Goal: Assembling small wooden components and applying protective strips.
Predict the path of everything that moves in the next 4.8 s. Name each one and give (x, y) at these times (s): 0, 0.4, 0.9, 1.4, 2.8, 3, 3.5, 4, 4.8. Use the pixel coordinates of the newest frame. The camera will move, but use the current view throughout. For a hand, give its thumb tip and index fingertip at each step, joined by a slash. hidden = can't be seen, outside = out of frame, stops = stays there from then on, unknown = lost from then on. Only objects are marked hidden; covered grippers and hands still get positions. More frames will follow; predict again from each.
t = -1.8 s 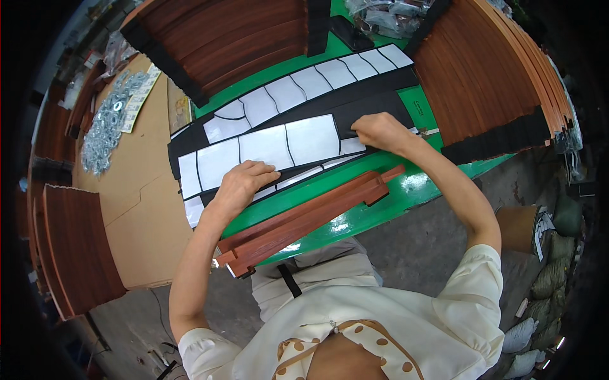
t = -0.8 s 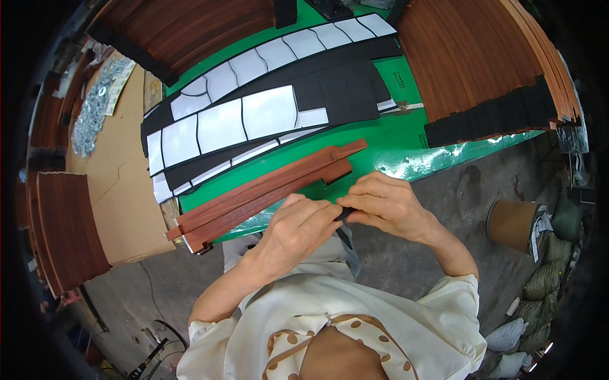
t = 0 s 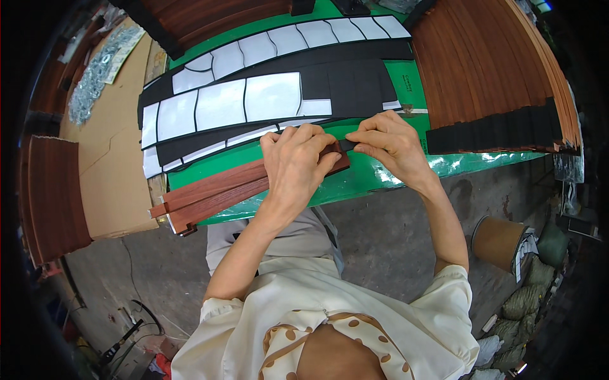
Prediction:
reddish-brown wooden slat: (255, 174) (254, 173) (256, 172) (260, 176) (241, 181) (230, 186) stops
small black foam pad: (346, 145) (343, 145) (341, 146) (356, 144) (312, 149) stops
small black foam pad: hidden hidden hidden hidden hidden hidden (193, 69) (156, 81) (188, 264)
left hand: (336, 157)/(329, 143) (337, 156)/(330, 142) (338, 156)/(332, 140) (339, 156)/(338, 140) (231, 205)/(225, 184) (196, 184)/(190, 152) (199, 114)/(190, 95) (145, 98)/(151, 92) (190, 268)/(176, 267)
right hand: (357, 152)/(352, 136) (356, 151)/(350, 136) (355, 151)/(350, 136) (372, 148)/(368, 132) (361, 102)/(356, 91) (247, 82)/(241, 75) (201, 70)/(199, 68) (160, 80)/(162, 74) (197, 271)/(182, 257)

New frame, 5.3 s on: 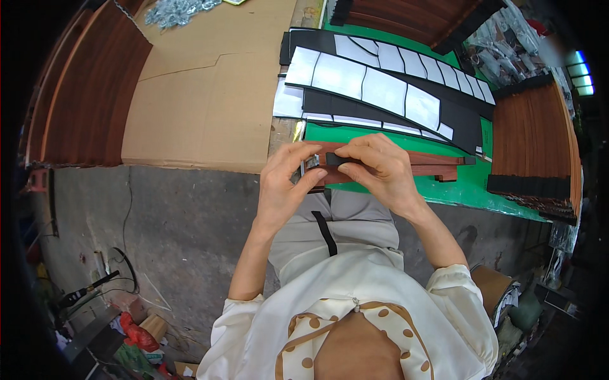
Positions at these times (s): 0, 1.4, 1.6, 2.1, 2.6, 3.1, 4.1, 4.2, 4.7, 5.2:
reddish-brown wooden slat: (415, 161) (412, 162) (389, 163) (384, 164) stops
black foam sheet with wide white backing patches: (392, 94) (392, 94) (392, 94) (392, 94) (386, 97) (385, 118) stops
black foam sheet with narrow white backing patches: (407, 62) (407, 62) (407, 62) (407, 62) (407, 62) (407, 62) (407, 62) (409, 67) (409, 74) (406, 76)
left hand: (319, 171)/(313, 147) (319, 172)/(330, 159) (311, 171)/(322, 159) (295, 186)/(305, 177) (290, 98)/(289, 79) (277, 121)/(274, 105) (352, 64)/(350, 45) (354, 75)/(355, 52) (357, 117)/(364, 81) (361, 92)/(370, 72)
right hand: (346, 171)/(344, 152) (356, 176)/(350, 160) (406, 159)/(411, 141) (454, 169)/(458, 157) (441, 131)/(442, 117) (425, 124)/(423, 105) (424, 69)/(426, 60) (429, 78)/(430, 66) (427, 124)/(427, 100) (433, 104)/(430, 81)

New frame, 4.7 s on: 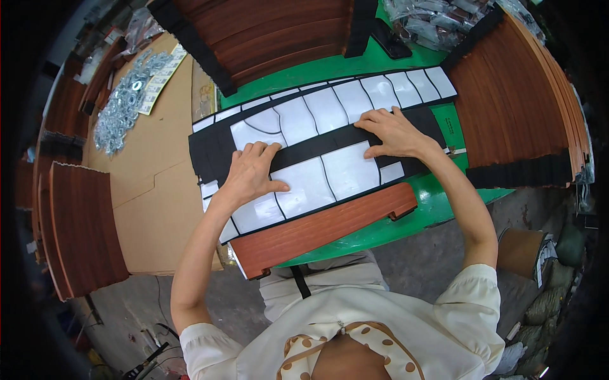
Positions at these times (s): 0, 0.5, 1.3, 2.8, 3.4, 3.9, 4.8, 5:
reddish-brown wooden slat: (54, 228) (54, 228) (54, 228) (54, 228) (54, 228) (56, 219) (362, 142) (308, 148)
black foam sheet with wide white backing patches: (312, 183) (312, 183) (312, 183) (323, 182) (301, 194) stops
black foam sheet with narrow white backing patches: (322, 112) (321, 115) (323, 122) (311, 128) stops
left hand: (284, 190)/(278, 147) (280, 160)/(279, 135) (268, 124)/(258, 113) (234, 222)/(227, 208) (198, 231)/(190, 218) (73, 252)/(64, 254) (317, 245)/(320, 220) (210, 264)/(209, 250)
right hand: (367, 155)/(359, 125) (368, 125)/(355, 100) (321, 105)/(322, 99) (438, 134)/(443, 120) (436, 138)/(438, 122) (437, 124)/(438, 106) (370, 153)/(359, 118) (371, 205)/(363, 173)

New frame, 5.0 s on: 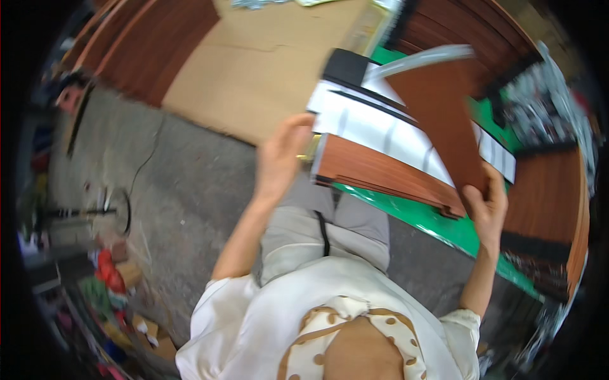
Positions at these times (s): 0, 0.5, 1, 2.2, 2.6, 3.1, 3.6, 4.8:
reddish-brown wooden slat: (445, 123) (409, 188) (402, 192) stops
left hand: (311, 133)/(317, 124) (337, 172)/(340, 154) (331, 128)/(336, 114) (350, 98)/(354, 93) (350, 97)/(357, 93) (353, 100)/(362, 98) (359, 101)/(364, 99) (360, 87)/(362, 85)
right hand: (466, 186)/(475, 162) (431, 204)/(434, 188) (451, 181)/(454, 168) (375, 106)/(375, 106) (376, 104)/(375, 106) (369, 98)/(365, 97) (380, 97)/(372, 91) (378, 65)/(376, 63)

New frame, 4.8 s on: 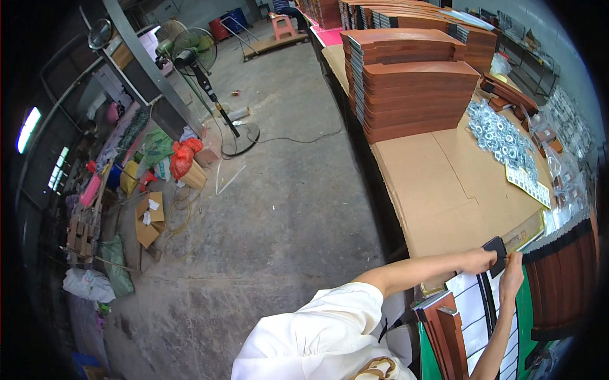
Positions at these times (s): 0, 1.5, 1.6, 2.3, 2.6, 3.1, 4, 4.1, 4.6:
reddish-brown wooden slat: (442, 350) (442, 350) (442, 350) (458, 371) (458, 371) (457, 371) (449, 362) (450, 366) (440, 359)
small black foam pad: hidden (406, 345) (405, 344) (441, 320) (439, 318) (438, 318) (432, 306) (430, 303) (415, 297)
left hand: (485, 267)/(487, 266) (414, 346)/(425, 342) (411, 346)/(425, 339) (441, 316)/(452, 307) (441, 316)/(452, 307) (440, 316)/(451, 308) (440, 313)/(450, 313) (440, 313)/(450, 313) (477, 357)/(479, 364)
right hand: (507, 262)/(508, 260) (422, 359)/(432, 353) (421, 357)/(433, 350) (446, 329)/(457, 322) (446, 327)/(458, 320) (446, 328)/(457, 320) (445, 333)/(456, 328) (452, 343)/(464, 337) outside

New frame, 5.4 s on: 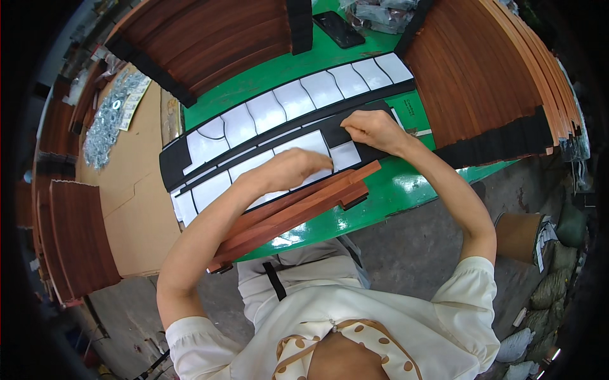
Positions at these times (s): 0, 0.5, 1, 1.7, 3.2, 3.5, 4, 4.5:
reddish-brown wooden slat: (290, 217) (290, 217) (274, 219) (275, 218) (281, 220) (283, 215) (310, 197) (276, 208)
small black foam pad: (338, 135) (359, 142) (362, 172) (357, 173) (357, 169) (362, 165) (380, 161) hidden
left hand: (313, 169)/(327, 161) (350, 147)/(341, 143) (353, 195)/(344, 174) (349, 185)/(342, 174) (348, 186)/(360, 171) (354, 189)/(362, 172) (262, 245)/(242, 226) (213, 269)/(201, 258)
right hand: (350, 132)/(346, 127) (370, 148)/(367, 136) (374, 176)/(369, 163) (368, 175)/(363, 165) (364, 166)/(362, 154) (377, 154)/(368, 144) (391, 150)/(381, 148) (379, 169)/(373, 148)

